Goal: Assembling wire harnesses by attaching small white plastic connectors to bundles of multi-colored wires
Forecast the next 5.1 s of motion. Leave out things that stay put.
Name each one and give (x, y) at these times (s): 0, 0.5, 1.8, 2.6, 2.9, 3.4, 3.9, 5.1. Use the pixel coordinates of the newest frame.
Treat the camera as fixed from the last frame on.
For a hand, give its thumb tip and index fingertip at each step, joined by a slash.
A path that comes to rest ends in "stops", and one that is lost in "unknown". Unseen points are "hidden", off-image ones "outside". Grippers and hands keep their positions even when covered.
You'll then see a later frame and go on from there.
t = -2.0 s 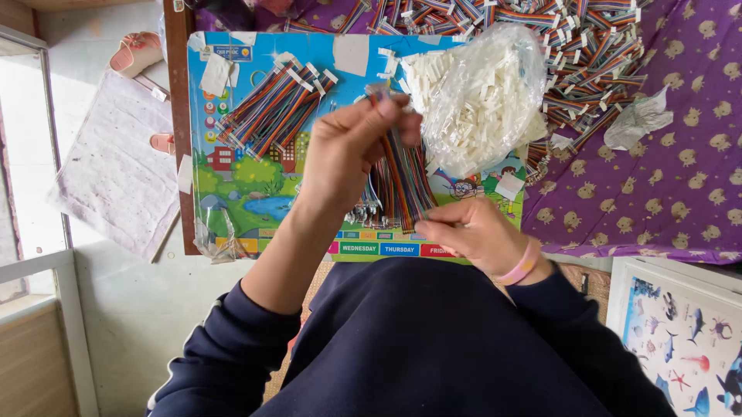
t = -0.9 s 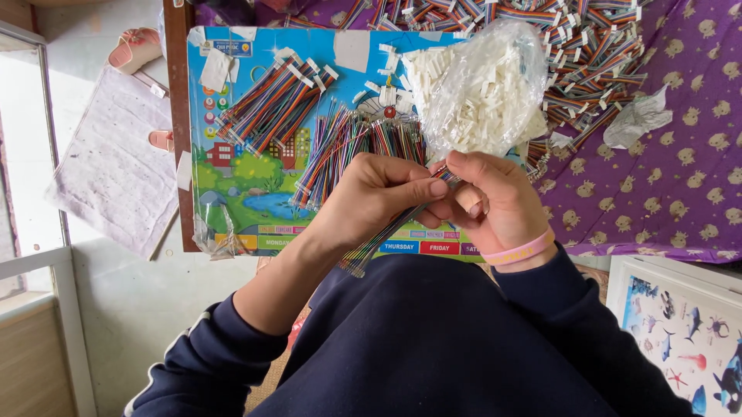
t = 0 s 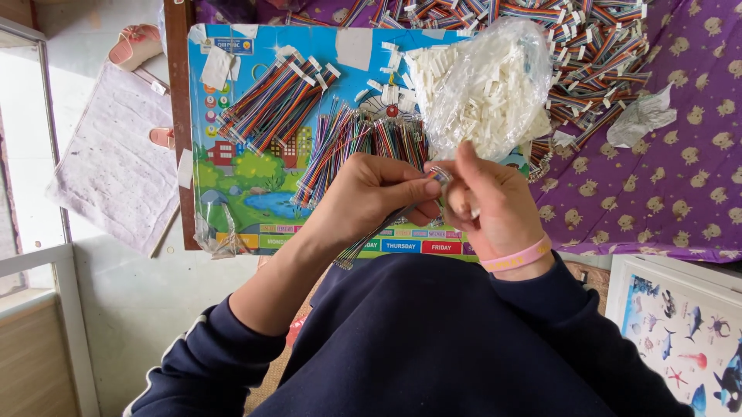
multi-colored wire bundle: (391, 218) (389, 231) (364, 228) (363, 227) (363, 225) (359, 225) (359, 233) (359, 232)
small white plastic connector: hidden (433, 187) (435, 212) (437, 214) (438, 213) (436, 209) (434, 215) (439, 220)
left hand: (440, 188)/(438, 199) (434, 212)/(434, 222) (424, 237)/(421, 239) (423, 235)/(424, 235) (423, 233)/(424, 232) (424, 229)/(426, 231) (421, 238)/(425, 239) (428, 240)/(434, 240)
right hand: (461, 147)/(428, 167) (445, 186)/(435, 172) (448, 219)/(435, 198) (446, 218)/(431, 201) (449, 220)/(435, 201) (446, 213)/(433, 193) (444, 220)/(434, 203) (447, 227)/(436, 212)

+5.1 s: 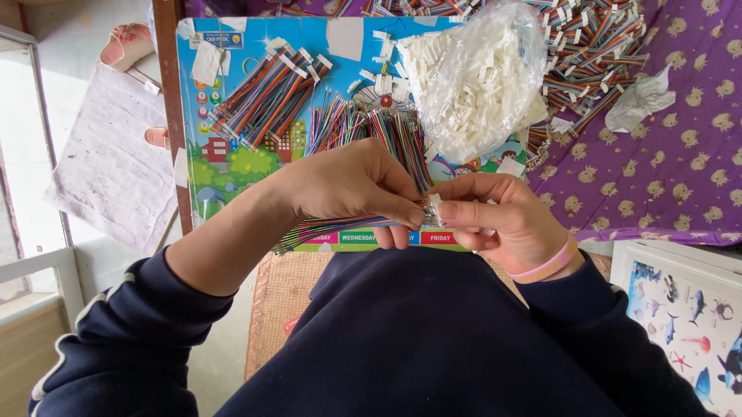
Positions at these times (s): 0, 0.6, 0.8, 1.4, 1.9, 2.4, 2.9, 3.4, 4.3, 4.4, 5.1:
multi-colored wire bundle: (354, 222) (356, 226) (358, 227) (355, 226) (360, 228) (363, 201) (363, 204) (364, 198) (256, 102) hidden hidden
small white plastic connector: (435, 208) (437, 216) (437, 216) (431, 206) (434, 195) (428, 191) (427, 186) (428, 182) (285, 63) hidden hidden
left hand: (423, 228)/(429, 228) (424, 235)/(429, 236) (424, 236)/(428, 237) (424, 219)/(424, 227) (424, 208)/(429, 227) (421, 200)/(419, 224) (410, 189)/(406, 212) (411, 191)/(406, 210) (289, 73)/(280, 63) (315, 86)/(314, 80) (427, 171)/(430, 192)
right hand: (443, 215)/(431, 200) (447, 223)/(435, 205) (446, 223)/(435, 208) (438, 209)/(431, 197) (439, 203)/(435, 191) (427, 197)/(430, 189) (426, 192)/(427, 183) (428, 185)/(427, 175) (418, 205)/(437, 198) (425, 202)/(439, 209) (423, 190)/(421, 198)

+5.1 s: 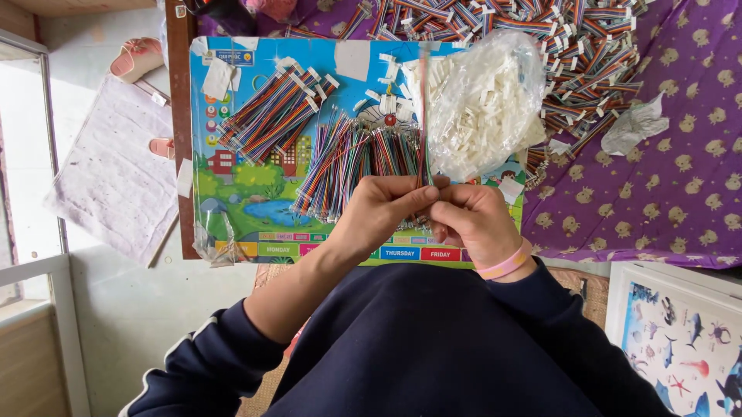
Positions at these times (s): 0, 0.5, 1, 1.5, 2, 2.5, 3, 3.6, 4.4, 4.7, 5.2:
multi-colored wire bundle: (424, 122) (395, 152) (406, 231) (395, 232) (394, 214) (397, 227) (384, 225) (377, 228) (388, 246) (368, 236) (366, 234)
small white plastic connector: hidden hidden hidden hidden hidden hidden hidden (440, 185) (433, 211) (437, 214) (438, 218)
left hand: (432, 188)/(435, 209) (379, 85)/(396, 85) (439, 198)/(433, 211) (450, 208)/(443, 215) (437, 188)/(441, 207) (441, 193)/(443, 213) (431, 194)/(429, 210) (424, 205)/(423, 216) (437, 238)/(440, 243) (424, 235)/(424, 239) (424, 239)/(422, 243)
right hand: (427, 206)/(425, 214) (418, 229)/(429, 251) (444, 160)/(440, 174) (444, 165)/(432, 180) (448, 161)/(431, 179) (449, 161)/(429, 177) (459, 158)/(423, 165) (448, 183)/(423, 169) (438, 216)/(424, 206) (450, 216)/(436, 203) (451, 223)/(436, 207)

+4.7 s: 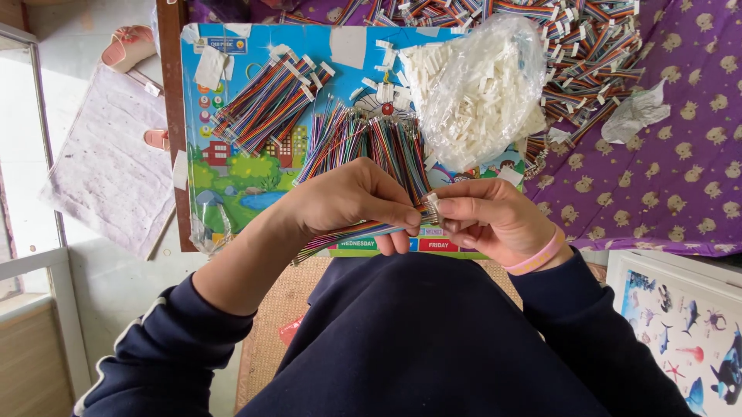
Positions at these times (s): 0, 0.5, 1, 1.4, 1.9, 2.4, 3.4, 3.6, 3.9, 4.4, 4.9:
multi-colored wire bundle: (363, 228) (360, 227) (359, 229) (360, 226) (357, 217) (359, 220) (365, 218) (357, 229) (350, 224) (359, 207) (276, 109)
small white plastic connector: (434, 205) (434, 210) (433, 213) (434, 212) (431, 206) (432, 210) (428, 197) (419, 212) (411, 216) (419, 189) (317, 84)
left hand: (419, 227)/(420, 231) (419, 231)/(418, 235) (417, 232)/(417, 239) (417, 232)/(416, 238) (417, 221)/(417, 229) (419, 225)/(418, 228) (416, 210)/(414, 223) (416, 226)/(413, 237) (402, 226)/(400, 243) (406, 199)/(391, 221) (308, 83)/(308, 103)
right hand: (446, 208)/(432, 194) (447, 215)/(432, 198) (445, 215)/(429, 202) (443, 217)/(431, 203) (442, 211)/(430, 199) (439, 214)/(428, 203) (430, 203)/(428, 196) (425, 218)/(420, 212) (415, 216)/(412, 209) (426, 196)/(425, 186) (437, 186)/(438, 196)

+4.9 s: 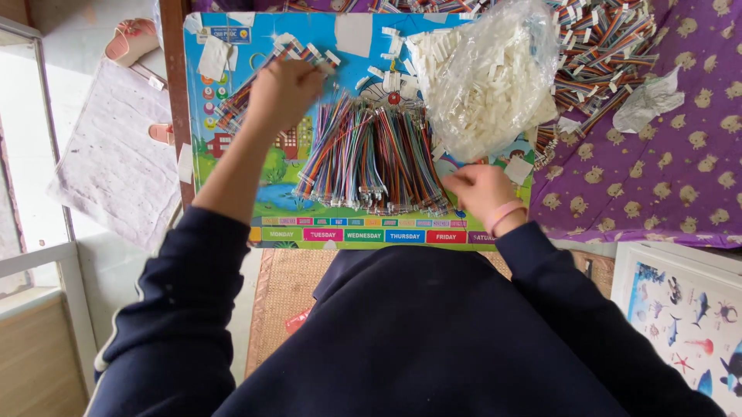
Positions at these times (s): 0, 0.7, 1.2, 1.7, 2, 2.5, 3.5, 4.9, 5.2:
multi-colored wire bundle: hidden (433, 157) (425, 126) (414, 113) (403, 147) (408, 216) (402, 217) (412, 201) (404, 201)
left hand: (313, 72)/(314, 92) (432, 169)/(425, 184) (452, 165)/(454, 181) (433, 136)/(441, 149) (394, 82)/(412, 76) (456, 178)/(451, 197) (450, 180)/(445, 190) (453, 163)/(456, 172) (445, 164)/(447, 171)
right hand: (444, 177)/(446, 187) (450, 173)/(456, 185) (437, 181)/(439, 196) (434, 183)/(439, 206) (427, 215)/(444, 243) (464, 144)/(455, 155) (454, 143)/(453, 168) (461, 132)/(472, 189) (476, 127)/(439, 159)

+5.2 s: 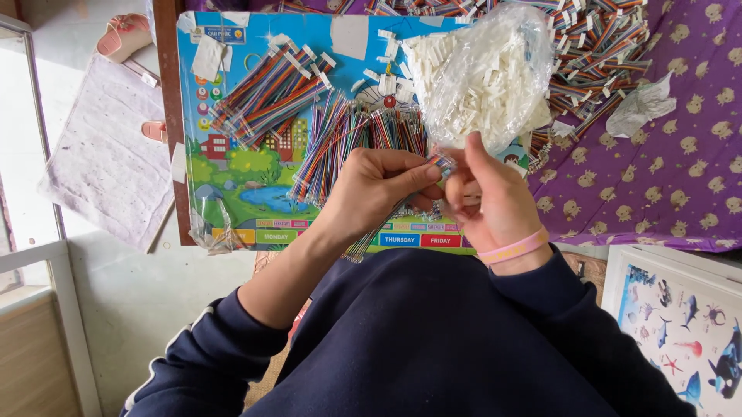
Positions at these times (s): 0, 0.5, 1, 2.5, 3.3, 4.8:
multi-colored wire bundle: (398, 208) (379, 212) (391, 229) (373, 215) stops
left hand: (439, 172)/(441, 178) (422, 187)/(422, 195) (439, 222)/(442, 222) (432, 219)/(435, 219) (435, 217)/(434, 220) (435, 213)/(437, 220)
right hand: (470, 135)/(433, 167) (460, 165)/(437, 175) (450, 191)/(439, 185) (460, 207)/(444, 187) (462, 209)/(447, 190) (454, 210)/(443, 196)

